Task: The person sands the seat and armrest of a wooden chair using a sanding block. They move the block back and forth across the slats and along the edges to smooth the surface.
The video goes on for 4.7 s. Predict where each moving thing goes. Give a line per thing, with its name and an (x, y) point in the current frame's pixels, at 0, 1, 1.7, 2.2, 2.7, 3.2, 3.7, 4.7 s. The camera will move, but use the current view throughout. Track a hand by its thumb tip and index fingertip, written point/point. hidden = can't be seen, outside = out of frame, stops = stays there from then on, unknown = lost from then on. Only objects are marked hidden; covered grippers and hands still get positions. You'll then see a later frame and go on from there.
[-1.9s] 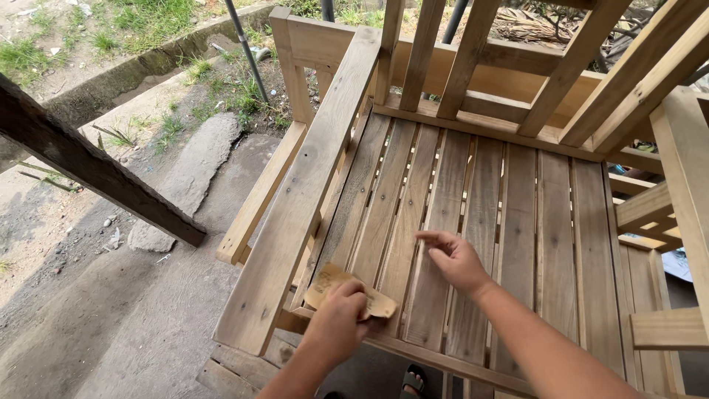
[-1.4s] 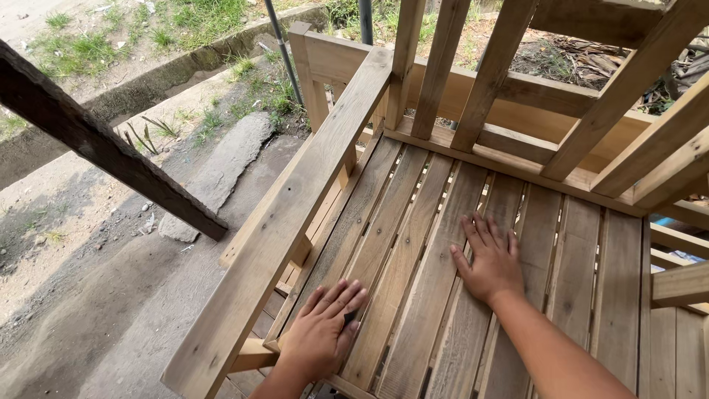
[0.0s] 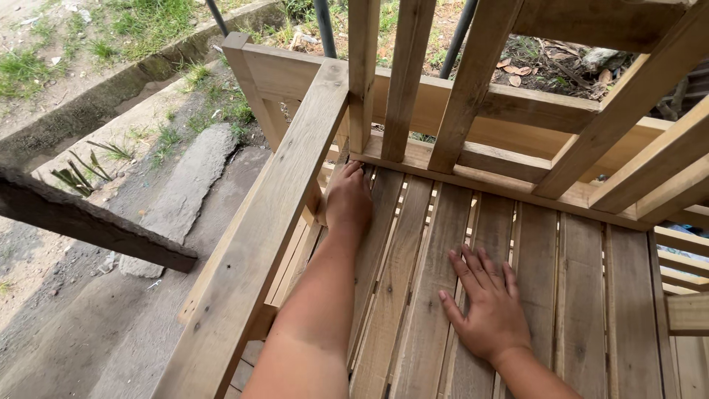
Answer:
folded black and tan sandpaper: hidden hidden (362, 211) (327, 347) (366, 281) (407, 255) (390, 384) outside
left hand: (367, 171)/(363, 167) (369, 187)/(370, 180) (400, 188)/(400, 182) (363, 329)/(364, 308) (404, 275)/(407, 262) (448, 254)/(448, 245) (436, 396)/(444, 372) outside
right hand: (445, 294)/(455, 252) (444, 293)/(454, 252) (447, 290)/(452, 251) (445, 287)/(450, 251) (460, 284)/(473, 250) (504, 306)/(508, 272) (500, 302)/(505, 270) (484, 294)/(505, 256)

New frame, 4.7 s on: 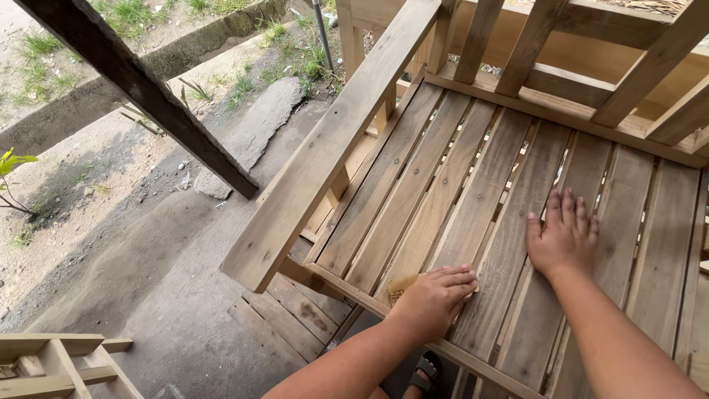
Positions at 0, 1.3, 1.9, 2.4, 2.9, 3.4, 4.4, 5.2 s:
folded black and tan sandpaper: (419, 288) (284, 265) (266, 266) (347, 308) (343, 260) (343, 263) (345, 265) (333, 258)
left hand: (464, 301)/(474, 285) (283, 242)/(304, 239) (253, 259)/(277, 247) (277, 289)/(289, 285) (325, 225)/(314, 167) (322, 216)/(315, 173) (315, 213)/(320, 174) (313, 213)/(319, 174)
right hand: (530, 210)/(556, 181) (393, 311)/(429, 274) (376, 323)/(417, 277) (357, 326)/(353, 312) (332, 249)/(317, 245) (328, 245)/(320, 246) (341, 257)/(326, 247) (320, 268)/(310, 247)

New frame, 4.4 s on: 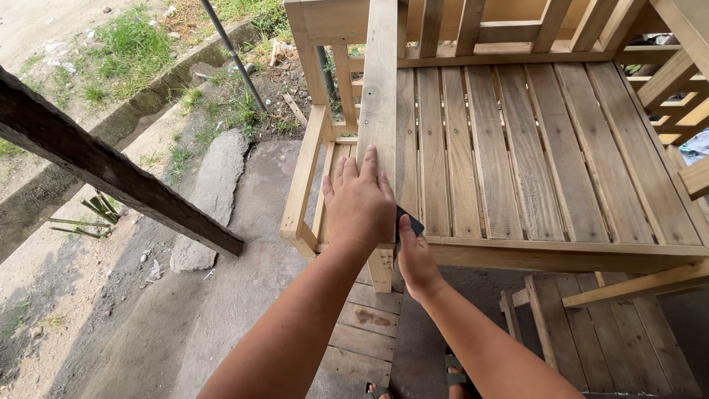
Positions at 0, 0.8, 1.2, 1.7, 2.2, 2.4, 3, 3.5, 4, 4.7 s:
right hand: (403, 216)/(380, 220) (396, 228)/(371, 222) (398, 231)/(385, 209) (394, 221)/(378, 243) (398, 213)/(378, 229) (397, 212)/(378, 228) (392, 214)/(382, 239) (395, 243)/(381, 236) (395, 241)/(378, 248) (396, 253)/(375, 271)

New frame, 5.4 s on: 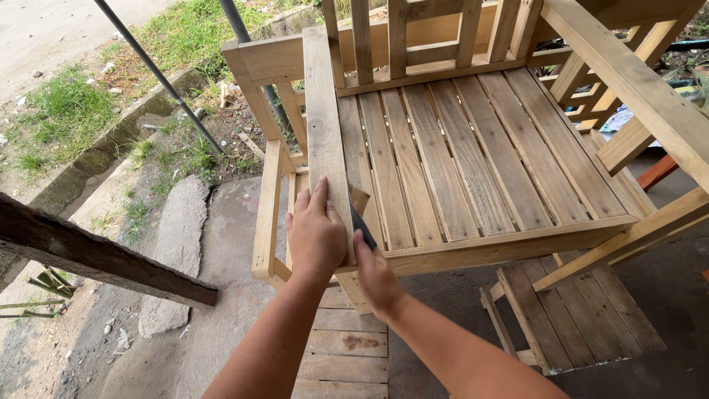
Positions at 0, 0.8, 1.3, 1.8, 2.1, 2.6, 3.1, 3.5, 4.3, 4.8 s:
folded black and tan sandpaper: (361, 219) (345, 180) (318, 246) (324, 239) (323, 244) (317, 241) (310, 228) (302, 231) (300, 235) (307, 257)
left hand: (327, 202)/(321, 177) (302, 190)/(313, 178) (323, 308)/(346, 256) (327, 243)/(352, 242) (326, 251)/(352, 241) (322, 243)/(349, 233) (311, 242)/(340, 235) (303, 244)/(331, 233) (302, 250)/(323, 237) (313, 256)/(330, 248)
right hand: (358, 234)/(337, 229) (340, 205)/(325, 182) (340, 298)/(329, 289) (375, 232)/(356, 226) (368, 235)/(354, 227) (363, 237)/(354, 226) (332, 229)/(337, 229) (323, 230)/(323, 232) (324, 230)/(324, 220) (322, 233)/(321, 226)

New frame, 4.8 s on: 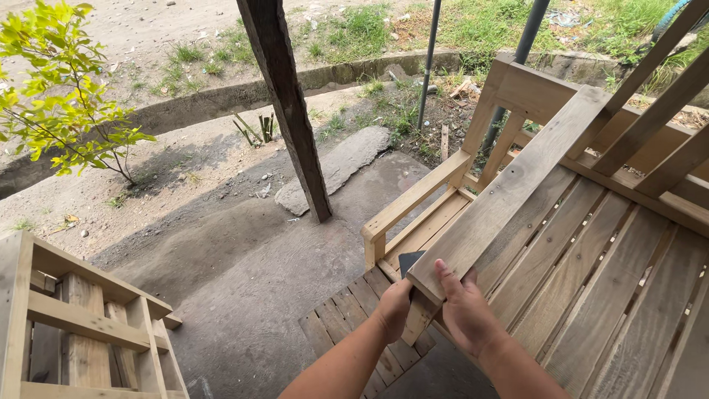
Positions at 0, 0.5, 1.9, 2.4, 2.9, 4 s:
folded black and tan sandpaper: (411, 265) (402, 278) (397, 265) (388, 275) (386, 296) (388, 300)
left hand: (416, 269)/(433, 277) (409, 283)/(428, 284) (409, 275)/(419, 272) (402, 279)/(414, 274) (399, 284)/(416, 278) (409, 313)/(424, 301)
right hand: (441, 263)/(445, 256) (439, 268)/(443, 257) (476, 294)/(438, 293) (474, 296)/(440, 294) (478, 299)/(444, 296) (448, 340)/(434, 299)

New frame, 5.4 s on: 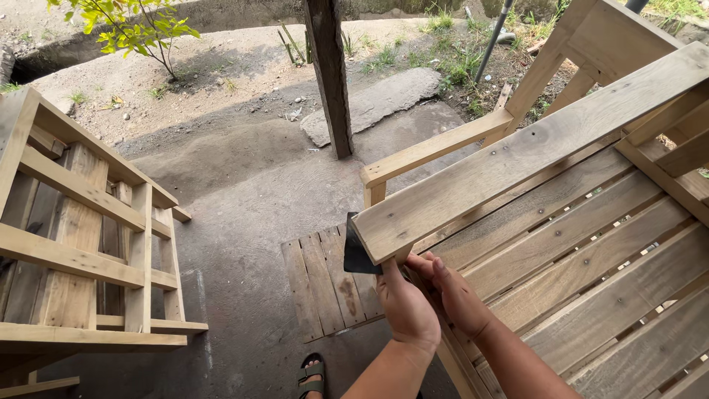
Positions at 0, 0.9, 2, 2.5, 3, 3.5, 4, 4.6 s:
folded black and tan sandpaper: (359, 250) (356, 245) (358, 254) (366, 272) (365, 276) (363, 259) (377, 245) (387, 233)
left hand: (383, 256)/(412, 260) (381, 254)/(407, 254) (379, 257)/(410, 259) (376, 269)/(398, 265) (369, 271)/(387, 268) (369, 256)/(384, 259) (386, 243)/(395, 259) (390, 241)/(408, 260)
right hand: (435, 256)/(400, 257) (434, 259)/(400, 257) (430, 262)/(400, 257) (431, 270)/(408, 260) (422, 276)/(405, 260) (409, 310)/(408, 264) (372, 322)/(403, 288) (382, 318)/(414, 295)

